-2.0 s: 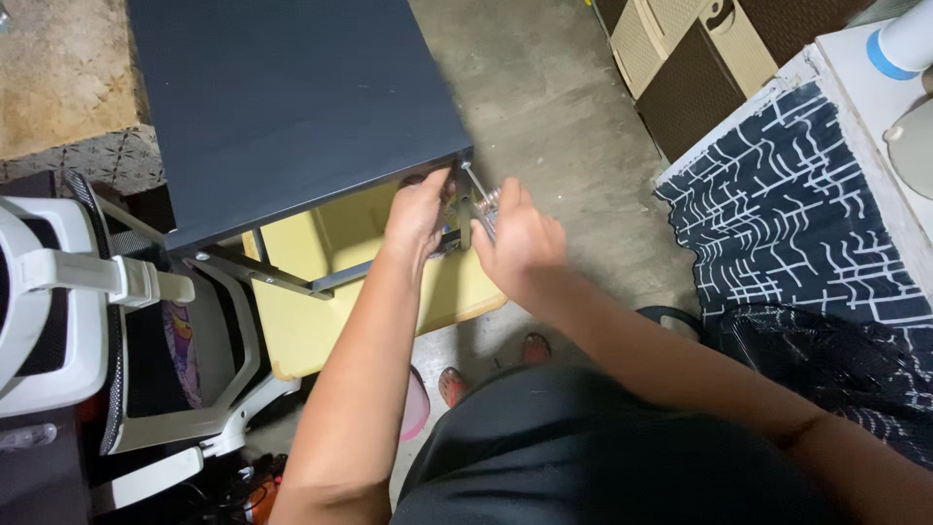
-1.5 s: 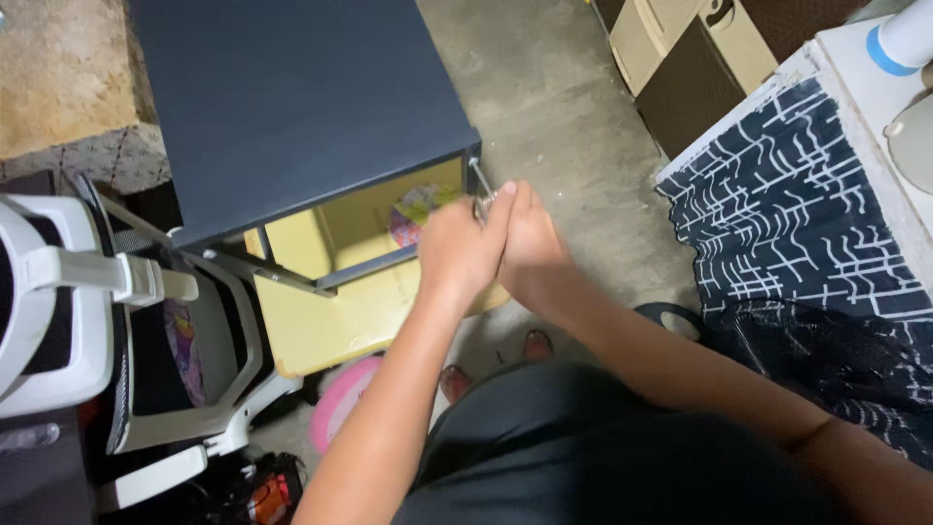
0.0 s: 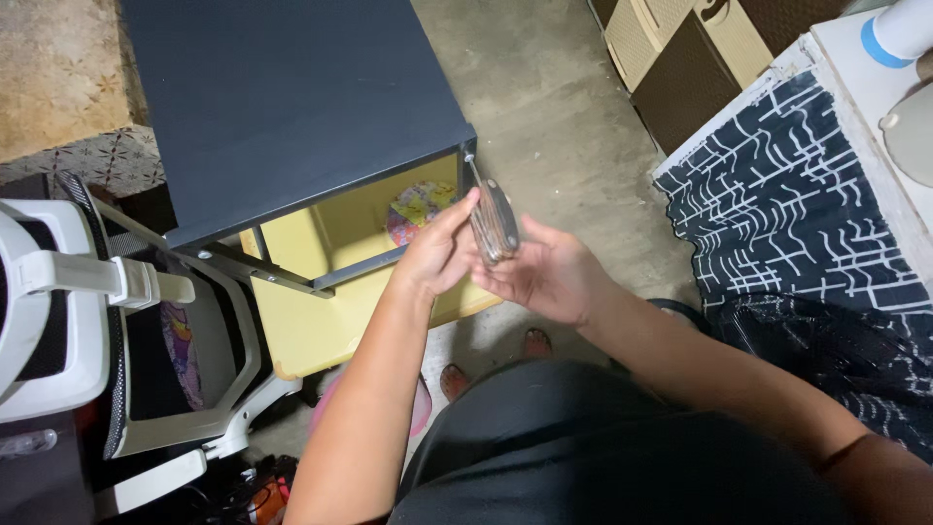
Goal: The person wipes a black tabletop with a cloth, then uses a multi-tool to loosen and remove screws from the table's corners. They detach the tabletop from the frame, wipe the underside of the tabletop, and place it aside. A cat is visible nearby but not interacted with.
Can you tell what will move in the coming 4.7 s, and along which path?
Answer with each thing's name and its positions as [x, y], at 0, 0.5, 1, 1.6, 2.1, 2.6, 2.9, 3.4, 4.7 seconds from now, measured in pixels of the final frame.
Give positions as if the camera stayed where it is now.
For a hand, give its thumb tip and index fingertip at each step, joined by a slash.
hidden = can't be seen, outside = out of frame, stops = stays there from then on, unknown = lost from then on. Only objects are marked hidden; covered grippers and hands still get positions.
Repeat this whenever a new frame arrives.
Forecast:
folding metal multi-tool: [493, 219] [510, 216] [505, 230] [505, 233] [506, 234] [506, 225] [509, 249] [500, 240] [478, 301]
black metal table frame: [329, 277] [329, 277] [329, 277] [329, 277] [329, 277] [329, 277] [331, 289] [321, 285] [322, 257]
left hand: [474, 196]/[496, 206] [502, 187]/[500, 211] [490, 196]/[507, 182] [444, 167]/[447, 171] [450, 163]/[459, 163] [450, 170]/[457, 169] [458, 172]/[469, 171] [453, 156]/[472, 152] [464, 162]/[469, 152]
right hand: [529, 214]/[480, 243] [494, 227]/[512, 216] [537, 206]/[488, 234] [497, 232]/[494, 226] [511, 205]/[486, 227] [481, 243]/[512, 212] [487, 249]/[506, 229] [481, 247]/[495, 223] [467, 305]/[470, 297]

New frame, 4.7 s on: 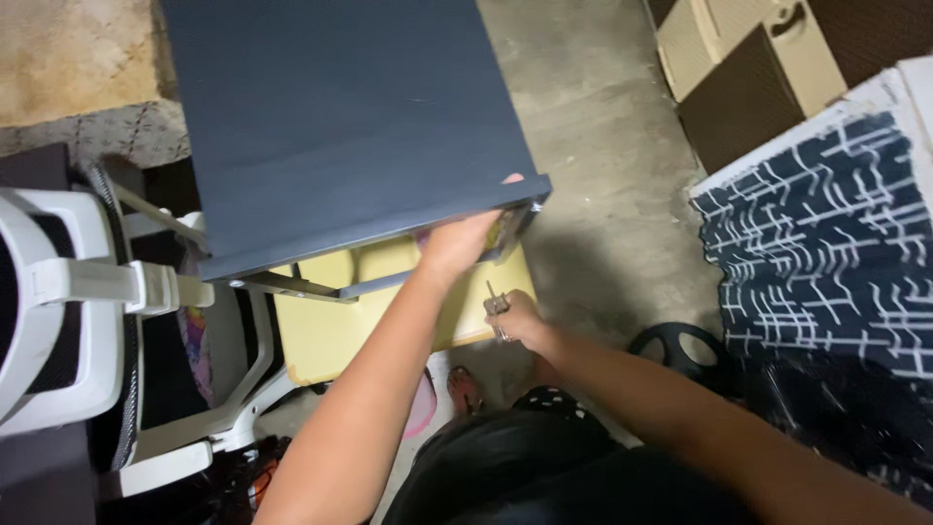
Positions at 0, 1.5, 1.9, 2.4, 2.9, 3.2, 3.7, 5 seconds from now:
black rectangular tabletop: [347, 95] [389, 88] [396, 92] [405, 53] [409, 45] [394, 35] [363, 80] [381, 81]
black metal table frame: [357, 287] [406, 279] [403, 285] [385, 285] stops
left hand: [512, 189]/[516, 175] [458, 212]/[479, 214] [429, 236]/[453, 225] [435, 226]/[402, 240] [433, 167]/[380, 168] [433, 161]/[383, 158] [421, 167]/[372, 162] [390, 202]/[371, 201]
right hand: [487, 317]/[491, 309] [517, 136]/[497, 128] [526, 132]/[510, 124] [539, 131]/[516, 118] [553, 117]/[525, 108] [538, 41]/[509, 64] outside outside

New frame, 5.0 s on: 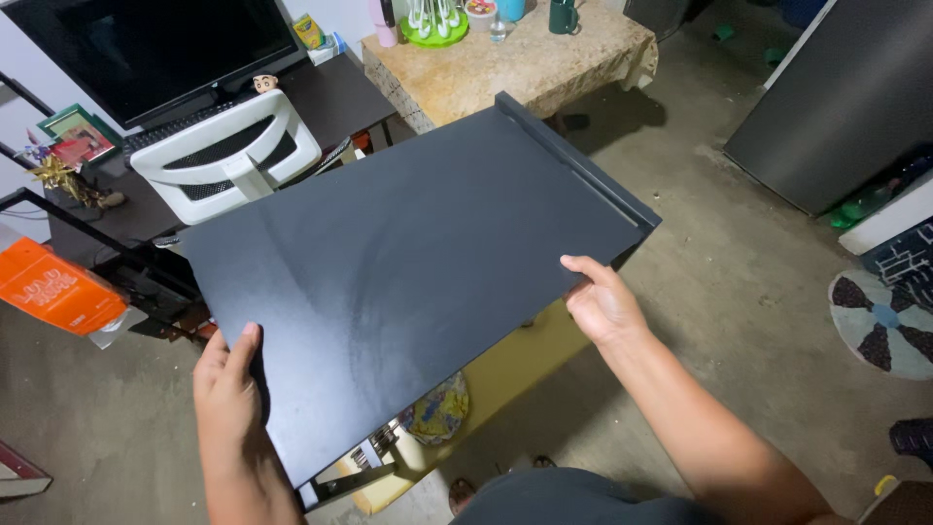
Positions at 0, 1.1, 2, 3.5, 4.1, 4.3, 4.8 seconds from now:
black rectangular tabletop: [415, 270] [412, 262] [429, 255] [473, 213] [511, 186] [518, 164] [459, 212]
left hand: [251, 326]/[262, 311] [240, 320]/[258, 303] [353, 302]/[363, 264] [445, 199]/[467, 191] [510, 215]/[523, 226] [523, 277]/[516, 303] [457, 362]/[424, 359]
right hand: [569, 255]/[564, 242] [511, 324]/[507, 372] [523, 287]/[503, 308] [660, 188]/[620, 201] [644, 162]/[627, 134] [610, 167]/[602, 150] [541, 231]/[535, 223]

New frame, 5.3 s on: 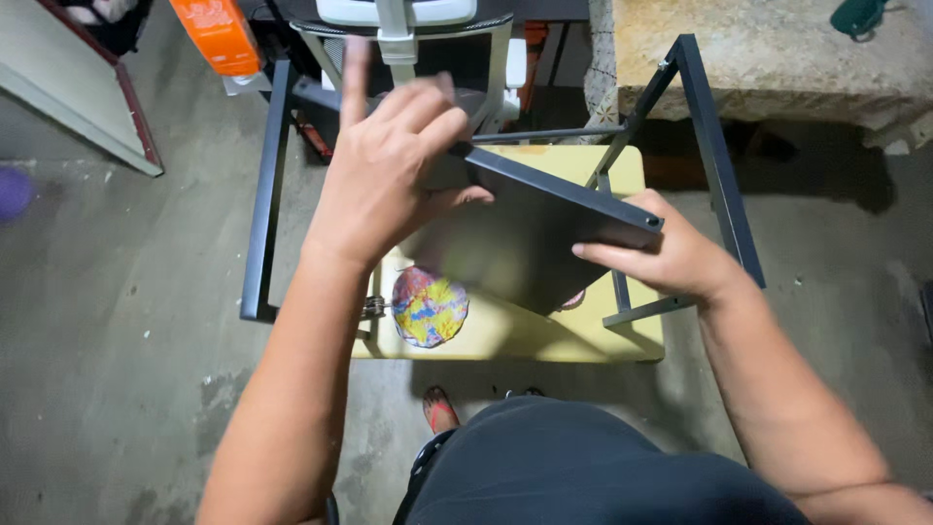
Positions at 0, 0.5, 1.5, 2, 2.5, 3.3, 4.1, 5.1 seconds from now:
black rectangular tabletop: [496, 226] [461, 179] [459, 179] [472, 241] [478, 243] [445, 194] [459, 241] [446, 278]
round multicolored cloth: [430, 305] [430, 305] [521, 267] [500, 120] [579, 83] [517, 119] [458, 121] [411, 141]
left hand: [485, 199]/[464, 120] [463, 164]/[407, 130] [455, 163]/[413, 157] [470, 194]/[446, 185] [477, 183]/[440, 181] [439, 169]/[403, 175] [434, 192]/[409, 194] [431, 231]/[424, 228]
right hand: [584, 260]/[585, 249] [492, 297]/[490, 290] [547, 251]/[540, 243] [473, 188]/[473, 174] [485, 151]/[475, 135] [590, 67]/[567, 60] [486, 84]/[477, 101] [460, 91]/[451, 112]

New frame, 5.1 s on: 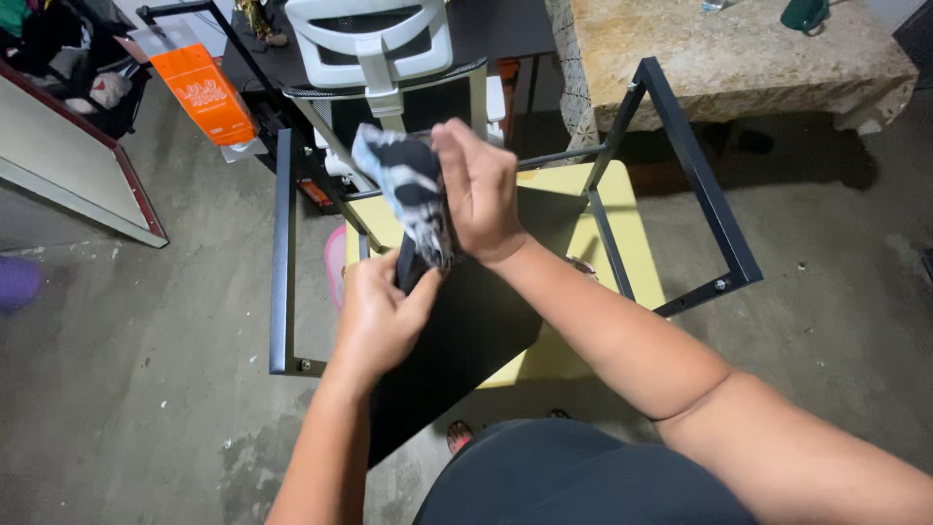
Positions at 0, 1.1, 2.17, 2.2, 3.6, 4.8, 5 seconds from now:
black rectangular tabletop: [459, 314] [418, 322] [431, 357] [431, 358] [436, 348] [416, 349] [415, 355]
round multicolored cloth: [411, 190] [483, 236] [448, 205] [450, 209] [448, 206] [477, 210] [471, 234]
left hand: [440, 270]/[431, 268] [363, 290]/[371, 314] [417, 296]/[421, 305] [417, 295]/[420, 305] [373, 292]/[372, 328] [318, 297]/[317, 351] [322, 296]/[323, 348]
right hand: [452, 139]/[444, 158] [471, 236]/[488, 191] [459, 181]/[451, 188] [459, 180]/[452, 189] [463, 199]/[461, 201] [507, 175]/[467, 173] [499, 194]/[457, 194]

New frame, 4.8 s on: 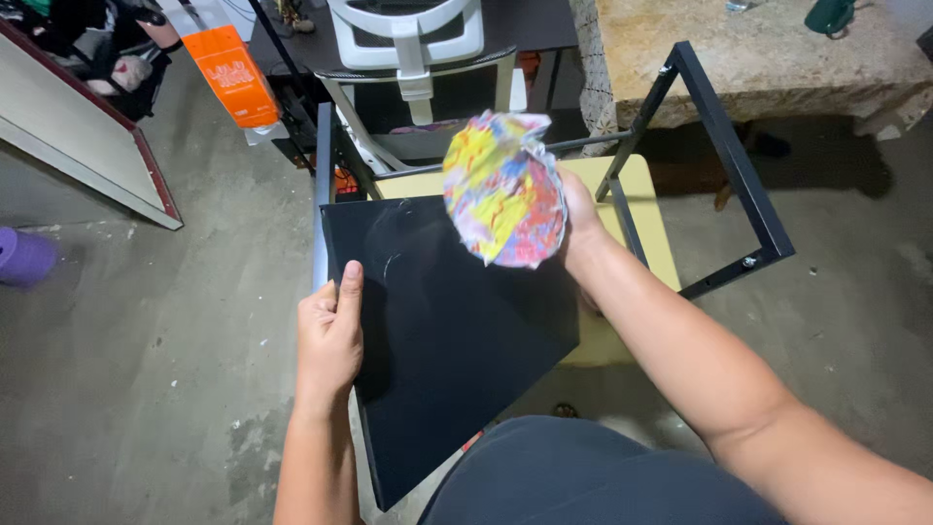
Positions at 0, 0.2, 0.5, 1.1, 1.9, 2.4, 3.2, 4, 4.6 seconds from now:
black rectangular tabletop: [445, 324] [444, 329] [452, 325] [459, 309] [463, 289] [456, 275] [456, 295] [448, 316] [453, 309]
round multicolored cloth: [504, 191] [499, 214] [510, 216] [453, 185] [456, 212] [422, 352] [401, 235] [450, 280] [534, 182]
left hand: [351, 269]/[348, 322] [355, 268]/[355, 320] [348, 265]/[354, 317] [357, 257]/[355, 310] [336, 235]/[357, 281] [330, 225]/[333, 282] [345, 251]/[349, 307] [354, 266]/[355, 322] [350, 271]/[351, 329]
right hand: [536, 156]/[495, 153] [529, 174]/[485, 174] [540, 182]/[528, 174] [471, 213]/[458, 179] [487, 230]/[468, 213] [456, 347]/[423, 356] [438, 261]/[430, 237] [447, 243]/[433, 223] [537, 179]/[540, 162]

